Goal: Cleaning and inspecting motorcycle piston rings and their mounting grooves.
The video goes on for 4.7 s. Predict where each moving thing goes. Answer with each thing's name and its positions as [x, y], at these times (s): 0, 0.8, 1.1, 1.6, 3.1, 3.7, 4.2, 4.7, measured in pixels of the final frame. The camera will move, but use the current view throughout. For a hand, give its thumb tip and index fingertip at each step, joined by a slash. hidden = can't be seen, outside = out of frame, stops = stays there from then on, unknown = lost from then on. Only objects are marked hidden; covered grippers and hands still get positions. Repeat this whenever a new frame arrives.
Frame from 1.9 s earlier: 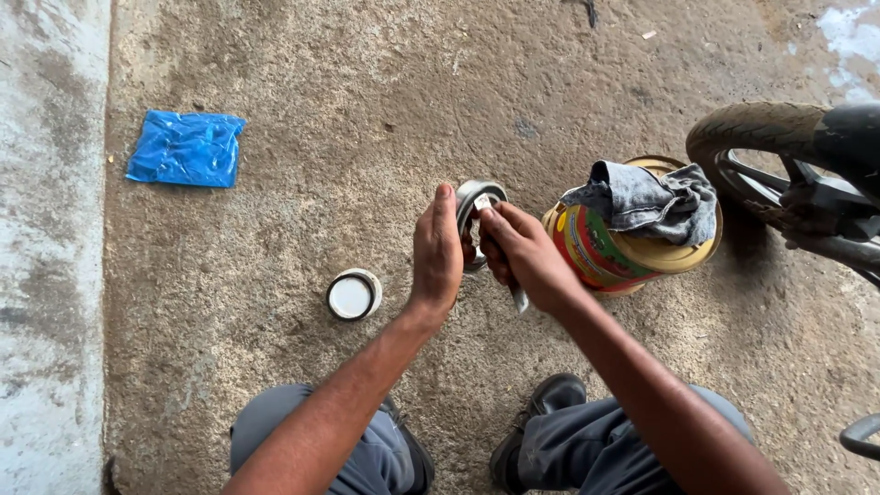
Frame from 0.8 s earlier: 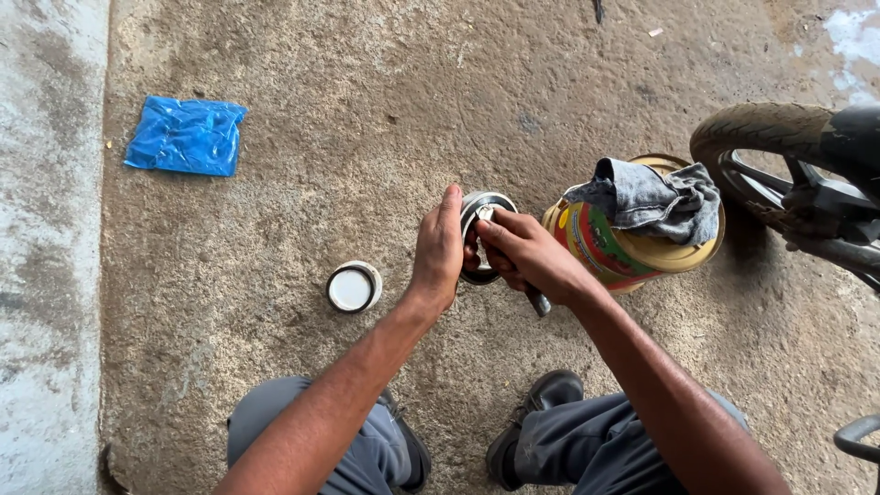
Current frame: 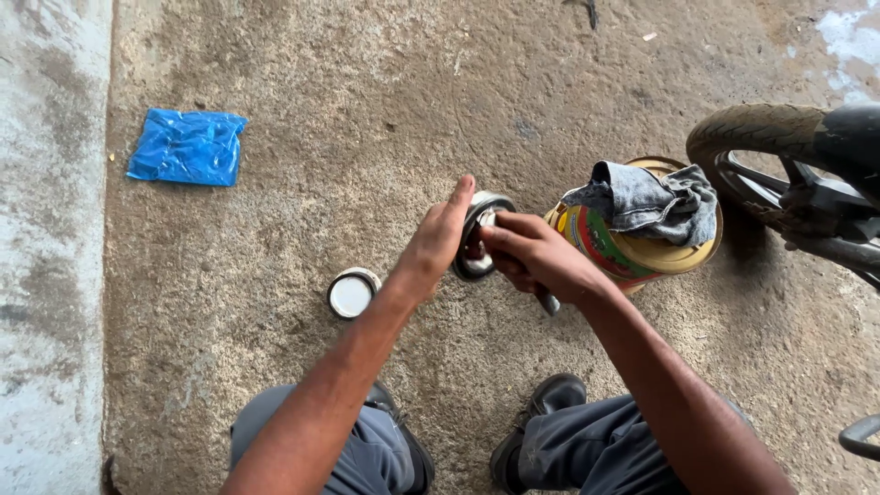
steel bearing: [478, 234] [483, 225] [483, 225] [483, 231] [493, 222] [483, 217] [483, 221] [483, 224]
thin dark metal ring: [484, 238] [492, 229] [490, 231] [489, 236] [501, 228] [491, 224] stops
flat hacksaw blade: [518, 261] [518, 257] [517, 259] [515, 261] [534, 252] [512, 252] stops
left hand: [452, 181]/[478, 230] [440, 186]/[466, 232] [442, 184]/[464, 232] [443, 187]/[472, 234] [474, 186]/[494, 241] [442, 176]/[470, 223] [443, 179]/[466, 224] [447, 180]/[480, 217]
right hand: [485, 230]/[482, 251] [498, 206]/[500, 233] [495, 208]/[500, 236] [490, 214]/[496, 243] [515, 215]/[512, 239] [506, 198]/[498, 226] [498, 204]/[494, 231] [495, 208]/[493, 229]

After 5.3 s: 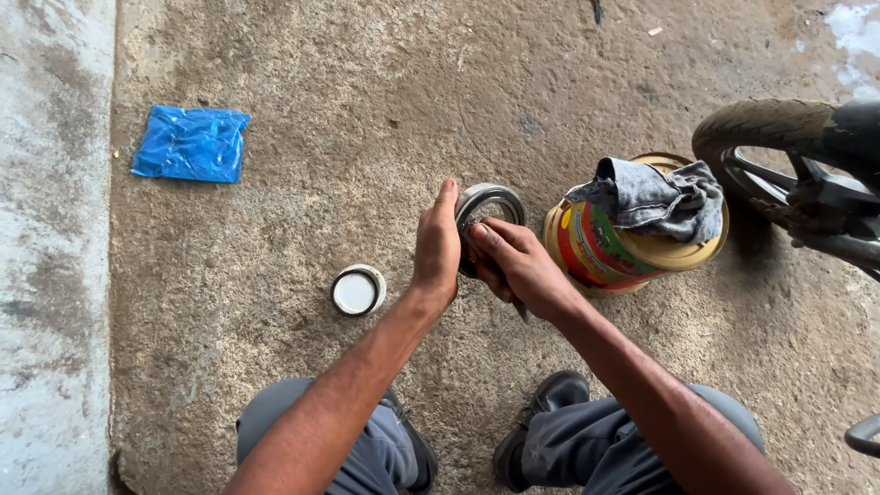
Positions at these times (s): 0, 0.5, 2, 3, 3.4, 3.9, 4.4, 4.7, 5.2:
steel bearing: [485, 223] [478, 225] hidden [461, 286] [471, 285] stops
thin dark metal ring: [492, 231] [491, 233] [481, 205] [520, 186] [521, 182] [495, 190] [460, 165] [457, 163] [459, 145]
flat hacksaw blade: [503, 272] [503, 274] [510, 248] [566, 242] [571, 246] [549, 241] [553, 225] [544, 223] [541, 223]
left hand: [442, 184]/[464, 185] [443, 185]/[478, 203] [467, 184]/[477, 214] [454, 274]/[451, 276] [440, 216]/[449, 224] [443, 192]/[457, 188] [418, 178]/[430, 175] [421, 174]/[432, 172] [421, 170]/[433, 166]
right hand: [480, 227]/[480, 256] [484, 222]/[480, 254] [488, 219]/[487, 225] [560, 201]/[562, 206] [567, 208]/[576, 222] [545, 206]/[543, 216] [549, 209]/[539, 185] [541, 197]/[527, 183] [533, 203]/[515, 176]

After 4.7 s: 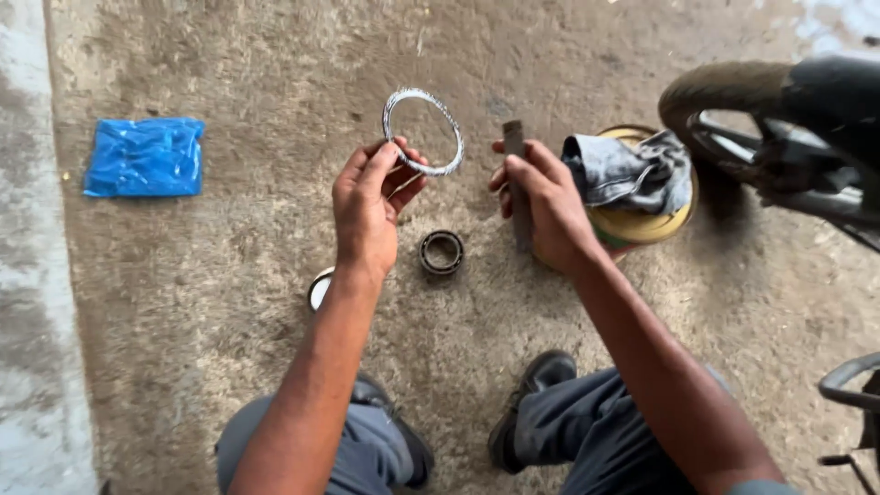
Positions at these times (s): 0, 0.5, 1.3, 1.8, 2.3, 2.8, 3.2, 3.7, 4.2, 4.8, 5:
thin dark metal ring: [422, 132] [422, 112] [464, 166] [467, 179] [495, 181] [495, 178] [493, 181] [490, 187] [476, 182] [494, 201] [496, 201]
flat hacksaw blade: [518, 186] [515, 186] [582, 95] [568, 109] [582, 124] [575, 127] [567, 125] [557, 122] [554, 119] [540, 119] [543, 118]
left hand: [386, 147]/[398, 144] [386, 143]/[398, 137] [412, 155]/[424, 159] [435, 165]/[443, 167] [462, 183]/[472, 183] [466, 185]/[479, 187] [469, 187]/[480, 186] [465, 182]/[478, 181] [465, 183]/[476, 176] [459, 185]/[474, 169] [461, 192]/[480, 173]
right hand: [513, 160]/[497, 147] [504, 165]/[484, 140] [563, 120]/[547, 120] [530, 143]/[525, 143] [544, 142]/[538, 147] [544, 139]/[543, 153] [537, 140]/[534, 147] [525, 145]/[523, 151] [518, 150]/[512, 152] [510, 156]/[501, 159] [509, 158]/[502, 160]

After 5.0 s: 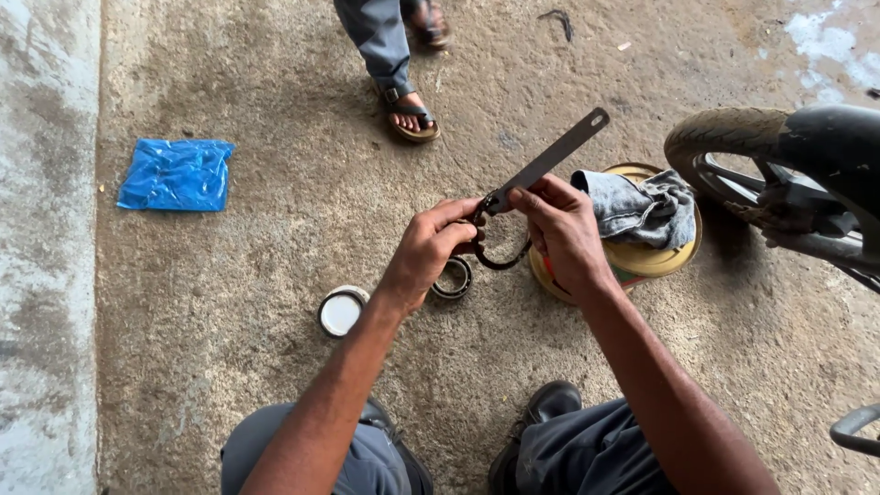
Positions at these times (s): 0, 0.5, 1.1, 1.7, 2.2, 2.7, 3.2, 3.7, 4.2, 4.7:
thin dark metal ring: [502, 234] [504, 243] [496, 239] [505, 246] [503, 251] [497, 236] [520, 225] [496, 235] [501, 224] [514, 201]
flat hacksaw blade: [547, 161] [542, 161] [535, 167] [539, 162] [527, 166] [572, 152] [672, 185] [652, 182] [605, 261] [620, 240]
left hand: [470, 224]/[488, 208] [471, 228]/[487, 207] [476, 227]/[485, 207] [475, 229]/[488, 210] [480, 235]/[492, 220] [465, 224]/[476, 212] [471, 218]/[481, 204] [456, 223]/[465, 206] [476, 218]/[473, 189] [478, 208]/[474, 179]
right hand: [516, 195]/[509, 196] [512, 198]/[504, 198] [514, 198]/[508, 203] [515, 200]/[509, 201] [515, 201]/[508, 210] [548, 185]/[547, 195] [617, 224]/[610, 235] [614, 218]/[605, 221] [582, 245]/[589, 205] [599, 216]/[588, 186]

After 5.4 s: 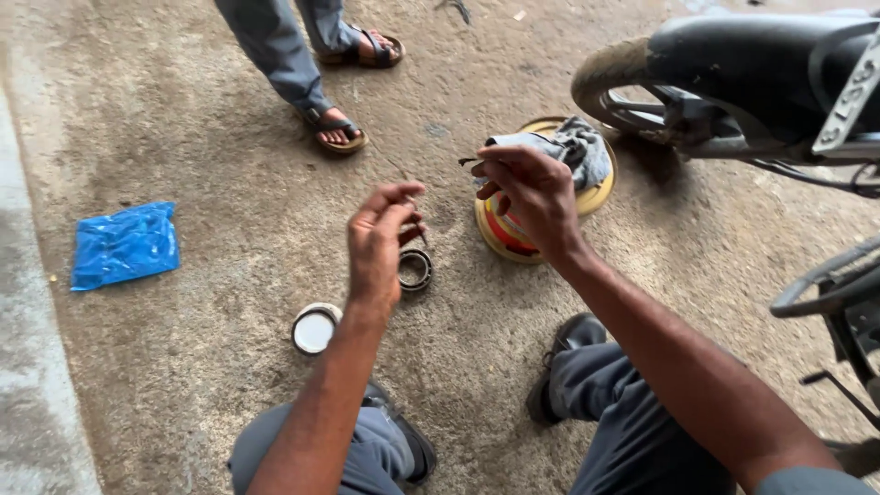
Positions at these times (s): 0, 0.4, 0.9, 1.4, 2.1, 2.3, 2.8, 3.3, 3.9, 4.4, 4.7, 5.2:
thin dark metal ring: [417, 220] [402, 225] [422, 220] [450, 216] [486, 204] [482, 205] [476, 203] [458, 192] [460, 184] [410, 190] [400, 192] [390, 194]
flat hacksaw blade: [481, 165] [457, 211] [431, 194] [419, 207] [538, 175] [532, 208] [522, 266] [534, 162] [523, 130] [475, 175] [467, 190] [456, 177]
left hand: [406, 205]/[413, 187] [410, 204]/[425, 198] [442, 219]/[434, 219] [414, 202]/[439, 198] [462, 191]/[474, 172] [461, 193]/[470, 171] [457, 197]/[465, 175] [426, 189]/[429, 156] [399, 189]/[417, 158] [390, 205]/[399, 136] [337, 188]/[398, 132] [309, 179]/[397, 131]
right hand: [493, 166]/[484, 157] [458, 184]/[447, 161] [442, 198]/[431, 176] [493, 164]/[486, 162] [550, 199]/[537, 188] [544, 225]/[542, 210] [522, 278]/[530, 249] [536, 188]/[528, 179] [510, 149]/[505, 155] [468, 183]/[463, 195] [459, 198]/[451, 201] [466, 191]/[456, 158]

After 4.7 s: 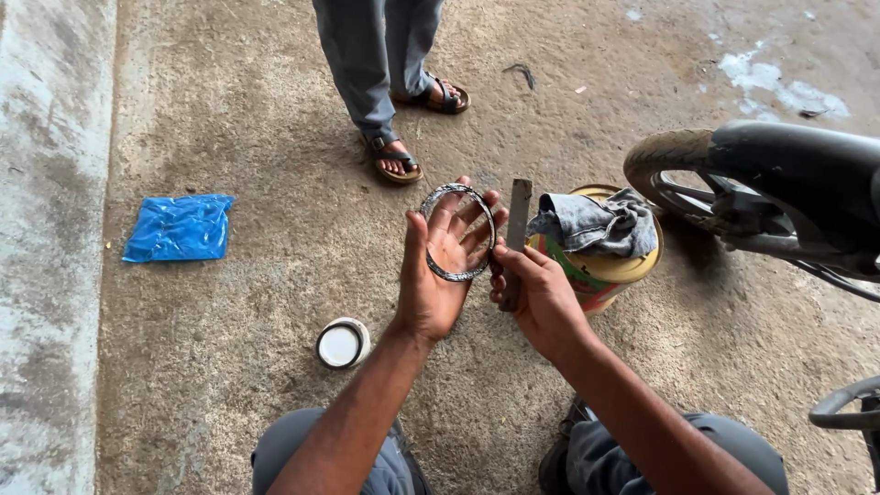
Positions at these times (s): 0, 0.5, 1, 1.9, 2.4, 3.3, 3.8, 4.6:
thin dark metal ring: [457, 232] [446, 232] [454, 237] [474, 253] [467, 247] [498, 275] [481, 258] [431, 230]
flat hacksaw blade: [514, 243] [508, 229] [522, 228] [520, 235] [517, 238] [508, 241] [521, 237] [536, 240]
left hand: [405, 218]/[463, 180] [381, 205]/[463, 179] [395, 208]/[472, 185] [428, 215]/[498, 206] [425, 216]/[486, 201] [469, 237]/[518, 230] [449, 227]/[493, 220] [392, 202]/[443, 187]
right hand: [505, 249]/[497, 251] [515, 244]/[511, 213] [516, 251]/[528, 213] [519, 256]/[519, 222] [518, 260]/[523, 228] [509, 250]/[517, 230] [519, 250]/[520, 250] [541, 262]/[552, 251]

